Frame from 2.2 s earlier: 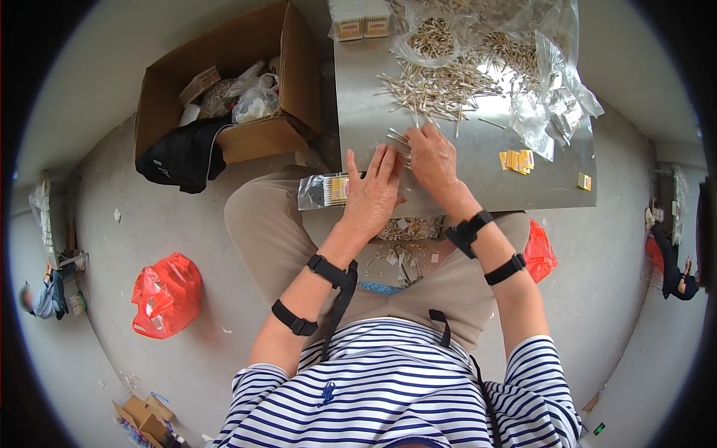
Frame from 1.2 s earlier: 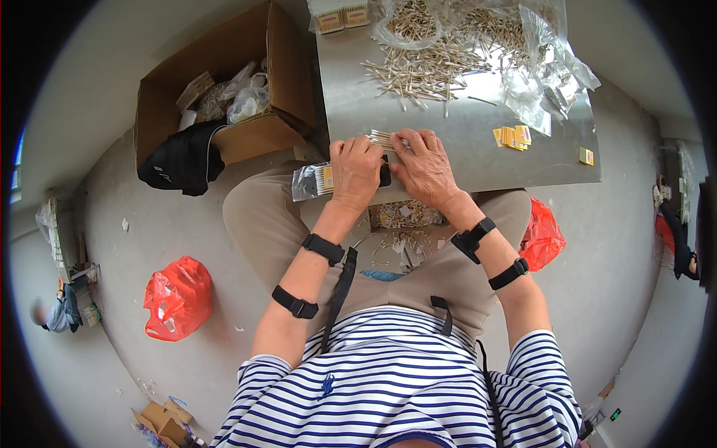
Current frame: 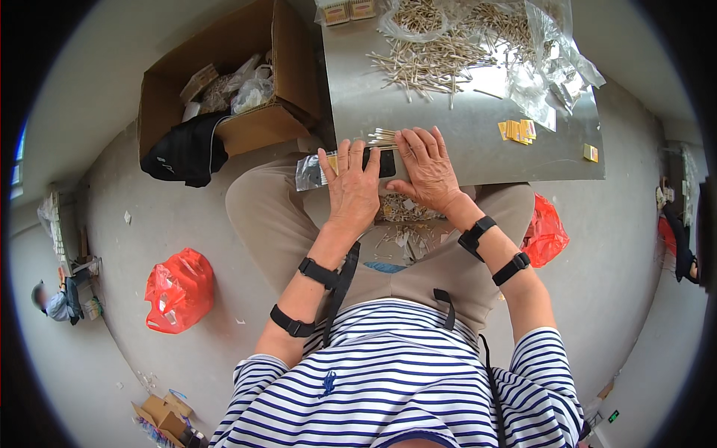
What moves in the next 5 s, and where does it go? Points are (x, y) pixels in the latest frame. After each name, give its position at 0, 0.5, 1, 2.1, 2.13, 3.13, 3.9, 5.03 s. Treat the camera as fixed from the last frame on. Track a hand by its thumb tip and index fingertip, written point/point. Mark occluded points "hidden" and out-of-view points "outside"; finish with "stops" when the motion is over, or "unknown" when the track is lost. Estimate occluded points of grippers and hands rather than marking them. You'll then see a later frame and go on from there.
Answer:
bunch of cotton swabs: (384, 139) (385, 139) (385, 139) (405, 143) (405, 143) (401, 142) (404, 140) (399, 134)
left hand: (372, 179)/(374, 150) (370, 171)/(374, 147) (369, 165)/(373, 144) (396, 202)/(400, 141) stops
right hand: (388, 186)/(400, 134) (387, 186)/(400, 134) (387, 186)/(400, 134) (423, 107)/(426, 101) (426, 109)/(429, 103) (428, 96)/(430, 88) (414, 129)/(408, 124) (412, 130)/(406, 126)

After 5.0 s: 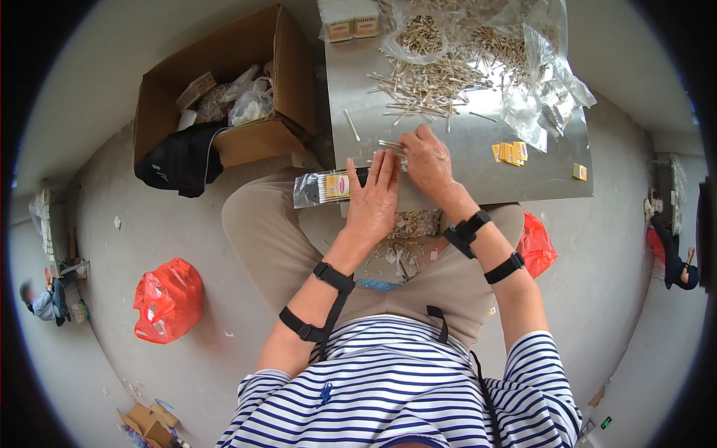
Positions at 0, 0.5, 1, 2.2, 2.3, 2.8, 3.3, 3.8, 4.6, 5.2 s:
bunch of cotton swabs: (397, 155) (396, 156) (386, 160) (388, 160) (389, 161) (398, 164) (393, 167) (388, 169) stops
left hand: (391, 215)/(395, 162) (391, 213)/(395, 159) (350, 134)/(343, 127) (379, 176)/(382, 149) (380, 185)/(383, 149) (388, 218)/(394, 152) (396, 217)/(403, 159) (381, 224)/(373, 158) (374, 193)/(374, 151) (368, 197)/(373, 149)
right hand: (409, 150)/(404, 146) (397, 191)/(403, 153) (387, 205)/(402, 152) (388, 203)/(396, 153) (388, 203)/(396, 152) (395, 207)/(405, 150) (399, 216)/(409, 147) (397, 219)/(406, 150) (385, 210)/(396, 152) (387, 209)/(396, 156)

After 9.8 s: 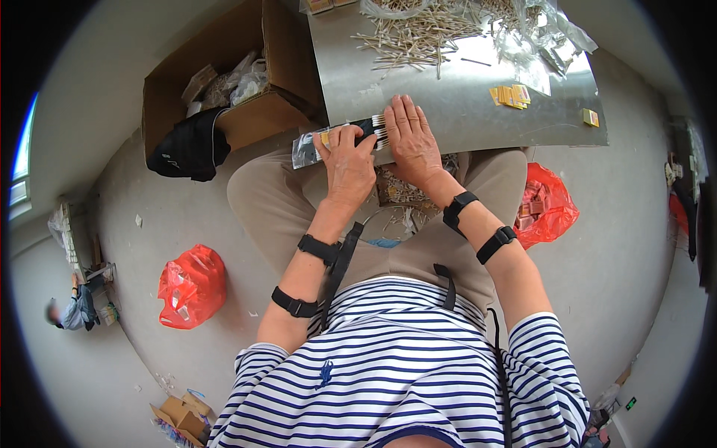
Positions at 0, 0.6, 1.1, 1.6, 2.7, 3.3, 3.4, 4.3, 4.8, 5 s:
left hand: (368, 157)/(374, 139) (371, 153)/(376, 135) (367, 146)/(372, 127) (368, 140)/(373, 123) (387, 180)/(368, 126) (368, 163)/(365, 121) (371, 172)/(368, 122) (353, 139)/(329, 114) (337, 114)/(331, 132) (336, 113)/(330, 134)
right hand: (395, 151)/(389, 108) (393, 155)/(390, 107) (389, 161)/(389, 108) (392, 159)/(390, 108) (389, 162)/(389, 115) (383, 170)/(388, 114) (378, 164)/(380, 114) (382, 168)/(382, 115) stops

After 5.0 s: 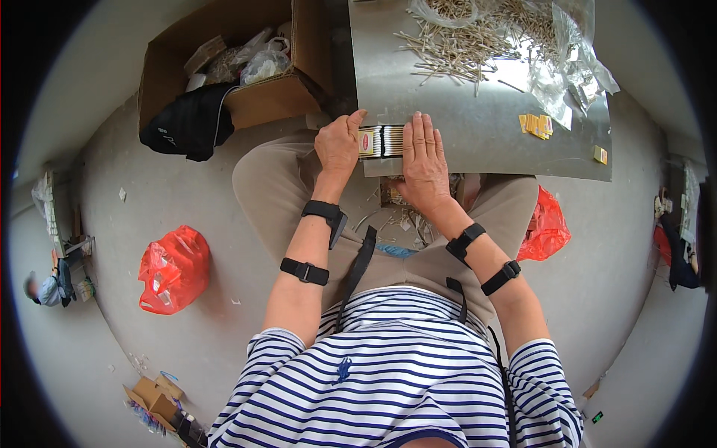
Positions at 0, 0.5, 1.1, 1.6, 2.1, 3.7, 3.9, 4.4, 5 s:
bunch of cotton swabs: (393, 140) (378, 142) (388, 140) (385, 140) hidden (360, 142) stops
left hand: (363, 110)/(350, 130) (363, 109)/(353, 130) (364, 109)/(352, 129) (364, 110)/(352, 129) (363, 109)/(352, 130) (337, 113)/(340, 136) stops
right hand: (398, 178)/(409, 123) (380, 181)/(391, 124) (384, 183)/(412, 121) (376, 184)/(405, 121) unknown

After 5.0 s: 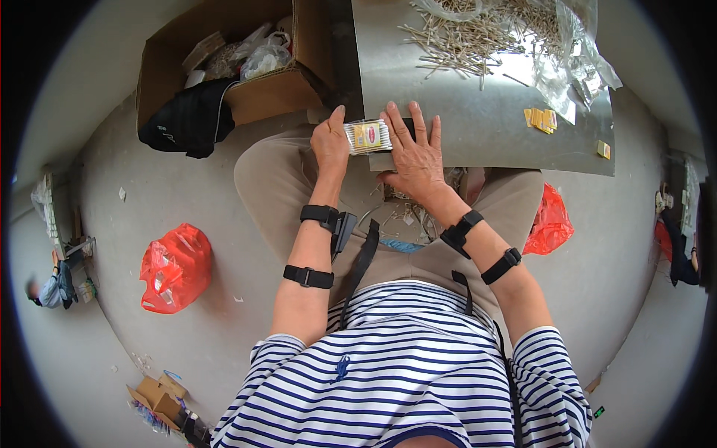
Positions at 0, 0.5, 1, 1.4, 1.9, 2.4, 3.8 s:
left hand: (339, 107)/(345, 129) (338, 107)/(334, 125) (344, 108)/(346, 125) (339, 108)/(344, 130) (338, 105)/(346, 127) (387, 83)/(382, 73) (410, 77)/(410, 75)
right hand: (385, 182)/(385, 115) (367, 180)/(378, 112) (360, 181)/(376, 114) (365, 181)/(396, 114) (368, 178)/(390, 117) (426, 97)/(432, 93) (461, 90)/(461, 89)

